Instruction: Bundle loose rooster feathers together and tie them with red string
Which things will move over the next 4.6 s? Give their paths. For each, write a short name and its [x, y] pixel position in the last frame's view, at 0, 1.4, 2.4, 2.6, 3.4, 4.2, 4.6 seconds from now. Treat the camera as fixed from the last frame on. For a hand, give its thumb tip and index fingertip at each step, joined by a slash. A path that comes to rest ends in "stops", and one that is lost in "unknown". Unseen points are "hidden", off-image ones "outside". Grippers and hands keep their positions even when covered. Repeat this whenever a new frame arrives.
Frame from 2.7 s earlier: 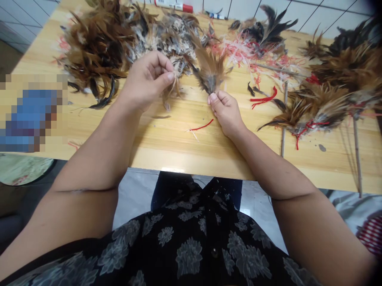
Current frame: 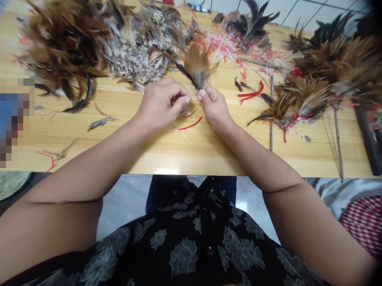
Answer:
brown rooster feather bundle: [197, 68] [194, 70] [186, 78] [185, 78] [198, 63] [190, 73] [191, 73]
small grey-brown feather: [186, 112] [184, 109] [188, 100] [188, 100] hidden hidden hidden
left hand: [191, 98]/[187, 100] [178, 110]/[182, 106] [180, 102]/[181, 104] [177, 99]/[181, 104] [181, 112]/[181, 114] [188, 93]/[184, 98] [188, 93]/[181, 96]
right hand: [188, 84]/[197, 100] [190, 82]/[193, 104] [185, 95]/[190, 109] [182, 96]/[189, 110] [196, 78]/[197, 101] [185, 88]/[190, 106] [188, 89]/[190, 105]

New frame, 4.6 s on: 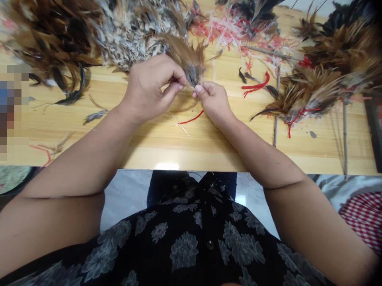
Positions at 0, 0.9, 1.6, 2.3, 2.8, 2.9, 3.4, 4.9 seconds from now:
brown rooster feather bundle: [191, 62] [195, 56] [199, 53] [191, 63] [189, 62] [188, 62] [196, 58] [179, 62]
thin brown feather: [188, 108] [188, 108] [191, 95] [188, 89] hidden hidden hidden hidden
left hand: [188, 84]/[181, 87] [181, 78]/[174, 71] [191, 94]/[185, 96] [187, 91]/[180, 91] [188, 91]/[179, 90] [187, 88]/[177, 89] [180, 76]/[174, 72] [198, 88]/[182, 87]
right hand: [188, 80]/[191, 98] [191, 72]/[196, 94] [193, 74]/[198, 93] [187, 80]/[197, 97] [183, 84]/[192, 99] [181, 86]/[191, 99] [190, 76]/[195, 95] [170, 91]/[183, 99]

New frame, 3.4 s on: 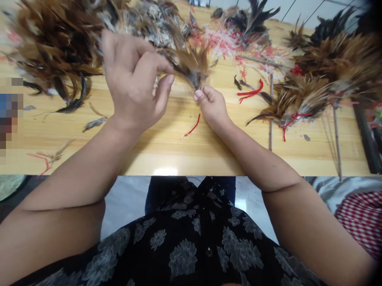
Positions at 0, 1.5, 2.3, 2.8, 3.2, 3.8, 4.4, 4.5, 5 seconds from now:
brown rooster feather bundle: [193, 67] [177, 71] [191, 67] [186, 70] [180, 71] [183, 84] [175, 79] [181, 71] [187, 60]
short red string: [194, 126] [194, 126] [199, 121] [184, 94] [188, 95] [193, 97] [186, 98] [190, 93] [192, 94]
left hand: [178, 85]/[172, 81] [195, 95]/[180, 94] [190, 123]/[189, 124] [182, 92]/[169, 90] [187, 98]/[179, 91] [190, 103]/[182, 105] [184, 96]/[172, 96] [188, 95]/[174, 94] [191, 100]/[186, 102]
right hand: [187, 84]/[193, 101] [169, 98]/[181, 105] [193, 79]/[199, 97] [186, 85]/[195, 103] [180, 83]/[194, 103] [196, 95]/[197, 101] [177, 87]/[190, 105] [180, 92]/[190, 101] [182, 96]/[193, 98]

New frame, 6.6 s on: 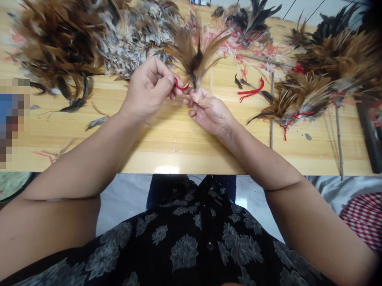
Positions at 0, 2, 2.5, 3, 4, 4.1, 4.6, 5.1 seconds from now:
brown rooster feather bundle: [196, 60] [175, 77] [168, 85] [167, 87] [184, 68] [182, 67] [186, 71] [183, 87]
short red string: [181, 86] hidden [187, 87] [187, 87] [182, 90] [183, 91] [191, 94] [188, 95]
left hand: [175, 79]/[167, 81] [194, 96]/[182, 98] unknown
right hand: [183, 94]/[196, 94] [183, 91]/[191, 104] [174, 97]/[180, 107] [180, 90]/[180, 104] [188, 83]/[192, 99] [186, 85]/[191, 100] [191, 80]/[195, 96] [187, 95]/[188, 104]

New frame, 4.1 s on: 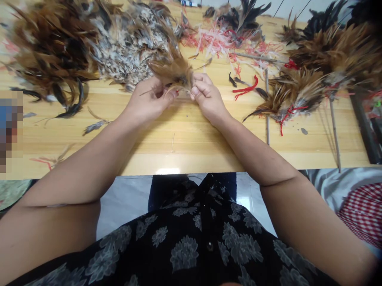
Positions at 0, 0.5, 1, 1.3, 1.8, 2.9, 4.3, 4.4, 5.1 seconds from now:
brown rooster feather bundle: [175, 68] [180, 72] [178, 88] [177, 97] [175, 113] [173, 117] [173, 123] stops
short red string: [178, 92] [186, 95] [184, 96] [182, 97] [183, 102] [183, 101] [183, 107] stops
left hand: [184, 88]/[170, 90] [185, 98]/[176, 101] [186, 97]/[175, 99] [184, 91]/[169, 93] [187, 86]/[170, 97] [189, 98]/[173, 96] [186, 113]/[180, 105] [187, 114]/[180, 106] [186, 107]/[178, 106]
right hand: [181, 86]/[187, 101] [186, 81]/[190, 97] [182, 96]/[184, 105] [179, 93]/[181, 103] [182, 101]/[183, 110] [181, 97]/[180, 105] [186, 104]/[184, 108] [186, 104]/[184, 108] [189, 107]/[183, 109]

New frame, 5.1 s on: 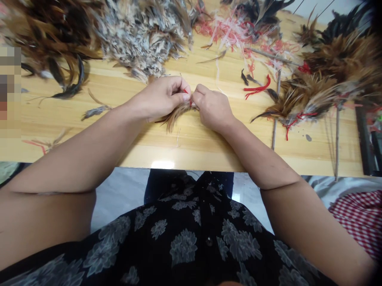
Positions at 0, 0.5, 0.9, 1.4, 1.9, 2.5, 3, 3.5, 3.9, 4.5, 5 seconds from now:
brown rooster feather bundle: [176, 114] [175, 115] [175, 122] [177, 121] [179, 119] [179, 118] [180, 115] [185, 105] [186, 100] [183, 105] [207, 49]
short red string: [190, 100] [192, 94] [196, 101] [198, 103] [194, 101] [194, 105] [195, 105] [196, 105] [192, 111] [200, 93] [208, 75]
left hand: [194, 101]/[186, 99] [203, 99]/[188, 92] [194, 104]/[190, 100] [192, 104]/[192, 104] [191, 103]/[194, 102] [189, 104]/[187, 101] [196, 107]/[195, 99] [189, 114]/[186, 106] [188, 103]/[185, 104] [185, 106]/[176, 107] [181, 67]/[181, 75]
right hand: [196, 100]/[189, 102] [191, 97]/[189, 101] [193, 98]/[190, 99] [203, 97]/[199, 98] [200, 102]/[194, 106] [199, 101]/[192, 104] [201, 102]/[193, 106] [199, 102]/[193, 101] [196, 103]/[184, 80] [190, 87]/[184, 94] [195, 77]/[197, 97]

